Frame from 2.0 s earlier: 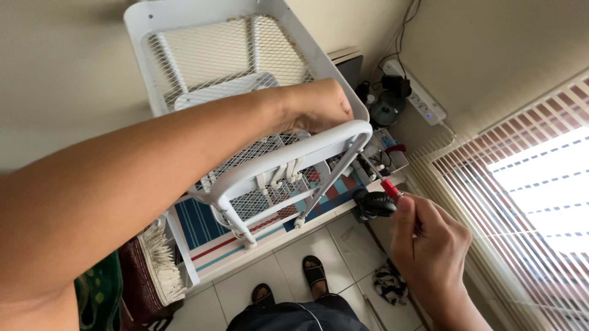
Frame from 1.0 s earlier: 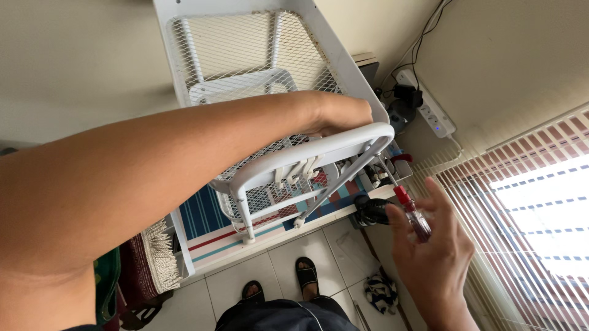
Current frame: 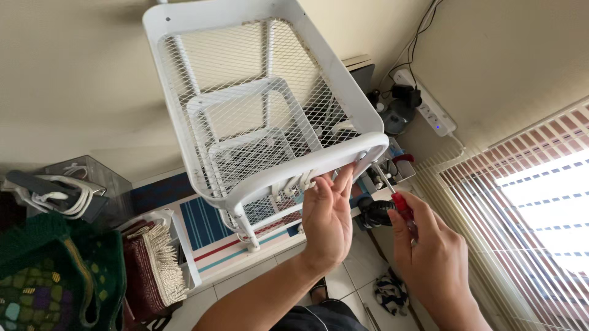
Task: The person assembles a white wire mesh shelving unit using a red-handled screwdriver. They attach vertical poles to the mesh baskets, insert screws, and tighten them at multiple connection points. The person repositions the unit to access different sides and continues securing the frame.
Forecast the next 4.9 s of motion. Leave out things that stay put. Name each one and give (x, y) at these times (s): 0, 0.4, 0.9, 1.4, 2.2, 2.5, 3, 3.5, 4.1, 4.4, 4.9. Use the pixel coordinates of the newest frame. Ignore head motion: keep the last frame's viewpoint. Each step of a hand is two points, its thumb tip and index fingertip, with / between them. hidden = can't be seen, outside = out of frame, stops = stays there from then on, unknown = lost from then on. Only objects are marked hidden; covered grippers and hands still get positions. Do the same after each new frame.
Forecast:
red-handled screwdriver: (400, 203) (407, 203) (409, 165) (409, 170) (462, 179) (523, 146) (493, 140) (381, 172) (341, 180) (340, 182) (341, 176)
white mesh basket with stickers: (260, 99) (258, 103) (256, 101) (255, 101) (232, 151) stops
small silver screw: (374, 164) (385, 166) (381, 172) (377, 177) (376, 237) (389, 239) (391, 236) hidden hidden hidden (323, 200)
left hand: (320, 179)/(338, 175) (315, 155)/(333, 148) (322, 148)/(330, 145) (319, 155)/(333, 153) (376, 232)/(378, 222) (389, 230)/(396, 223) (398, 227)/(404, 221) (360, 237)/(350, 218) (323, 292)/(316, 284) (330, 289)/(326, 281) (340, 238)/(342, 230)
right hand: (392, 211)/(400, 192) (395, 213)/(404, 209) (373, 165)/(378, 166) (380, 180)/(384, 177) (386, 238)/(389, 238) (403, 240)/(414, 232) (402, 229)/(403, 237) (349, 212)/(351, 219) (324, 201)/(328, 203) (326, 202)/(331, 207) (337, 206)/(338, 197)

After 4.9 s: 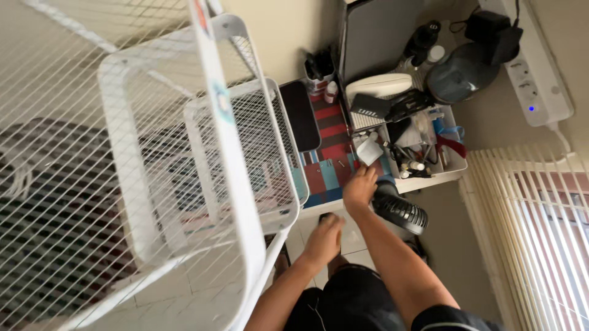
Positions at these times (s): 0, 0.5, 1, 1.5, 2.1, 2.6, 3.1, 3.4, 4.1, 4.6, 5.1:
small silver screw: hidden hidden hidden hidden (358, 218) (360, 218) (349, 190) (344, 177) (335, 153) stops
left hand: (338, 231)/(344, 222) (323, 176)/(321, 166) (321, 184)/(321, 183) (331, 183)/(334, 180) (352, 223)/(352, 217) (354, 221)/(355, 214) (330, 175)/(327, 161) (322, 177)/(323, 168) (333, 187)/(331, 182) (354, 206)/(354, 200) (355, 211)/(357, 202)
right hand: (357, 176)/(364, 164) (340, 171)/(341, 169) (331, 171)/(335, 171) (343, 180)/(346, 177) (363, 225)/(366, 217) (369, 215)/(364, 211) (340, 175)/(342, 171) (335, 161)/(335, 158) (331, 165)/(332, 163) (360, 198)/(364, 192) (365, 210)/(366, 203)

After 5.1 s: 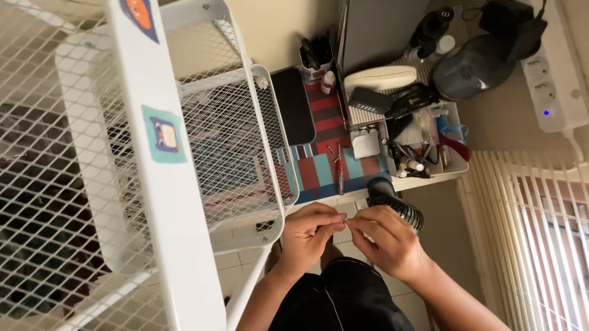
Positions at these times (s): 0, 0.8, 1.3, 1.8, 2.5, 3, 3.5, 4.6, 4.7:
red-handled screwdriver: (341, 168) (341, 168) (341, 168) (341, 168) hidden hidden (319, 315) outside outside
white mesh basket with stickers: (66, 161) (66, 161) (66, 161) (66, 161) (66, 161) (66, 161) (66, 161) outside outside
left hand: (341, 222)/(344, 214) (341, 230)/(342, 219) (342, 230)/(342, 211) (337, 222)/(333, 199) (324, 257)/(323, 246) (186, 275)/(187, 273) outside outside outside
right hand: (351, 225)/(352, 218) (347, 229)/(350, 225) (354, 218)/(351, 235) (354, 204)/(350, 208) (333, 156)/(338, 153) (327, 166)/(333, 165) (315, 304)/(328, 303) outside outside

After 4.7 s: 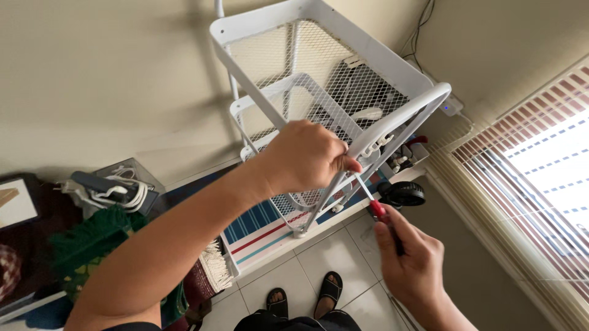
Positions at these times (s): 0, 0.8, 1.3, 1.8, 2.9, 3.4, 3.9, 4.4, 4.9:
red-handled screwdriver: (377, 209) (426, 195) (438, 182) (429, 192) (447, 183) (453, 186) (457, 183) (457, 184) (452, 189)
white mesh basket with stickers: (319, 81) (306, 86) (306, 81) (304, 82) (309, 89) stops
left hand: (359, 170)/(332, 170) (406, 167)/(371, 166) (406, 164)/(375, 163) (404, 169)/(371, 167) (370, 180)/(379, 164) (385, 176)/(380, 168) stops
right hand: (376, 224)/(379, 204) (428, 210)/(420, 193) (440, 195)/(438, 191) (426, 205)/(431, 213) (435, 200)/(444, 194) (453, 210)/(445, 191) (457, 203)/(462, 197) (459, 204)/(470, 199) (444, 211)/(458, 193)

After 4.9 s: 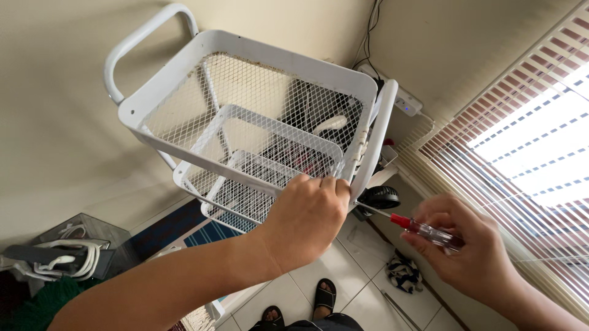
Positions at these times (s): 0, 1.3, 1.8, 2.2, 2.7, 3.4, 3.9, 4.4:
right hand: (406, 234)/(418, 213) (406, 231)/(419, 212) (410, 231)/(416, 221) (405, 236)/(412, 217) (411, 231)/(414, 210) (420, 230)/(427, 205) (425, 227)/(425, 208) (413, 226)/(418, 209)

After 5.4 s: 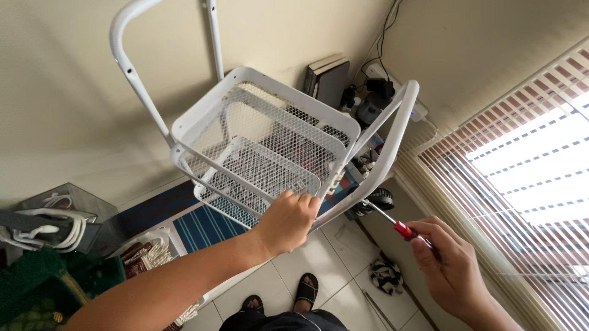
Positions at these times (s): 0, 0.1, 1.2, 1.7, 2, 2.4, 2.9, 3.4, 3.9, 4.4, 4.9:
red-handled screwdriver: (403, 230) (402, 230) (395, 196) (403, 208) (392, 229) (366, 261) (367, 277) (352, 255) (339, 312) (321, 312) (320, 310)
small silver screw: (364, 201) (365, 202) hidden (355, 208) (341, 233) (323, 265) (323, 266) (317, 283) (294, 316) outside outside
left hand: (303, 216)/(311, 207) (299, 219)/(304, 216) (300, 225)/(298, 221) (303, 218)/(304, 209) (306, 230)/(306, 221) (322, 271)/(319, 257) (328, 283)/(320, 261) (311, 286)/(316, 272) outside/(285, 312) outside/(269, 330) outside
right hand: (416, 239)/(410, 231) (413, 239)/(406, 231) (371, 207)/(361, 208) (367, 216)/(362, 214) (353, 232)/(351, 226) (329, 269)/(330, 265) (328, 270)/(334, 264) (326, 283)/(320, 279) (298, 321)/(304, 314) outside/(288, 326) outside/(288, 330)

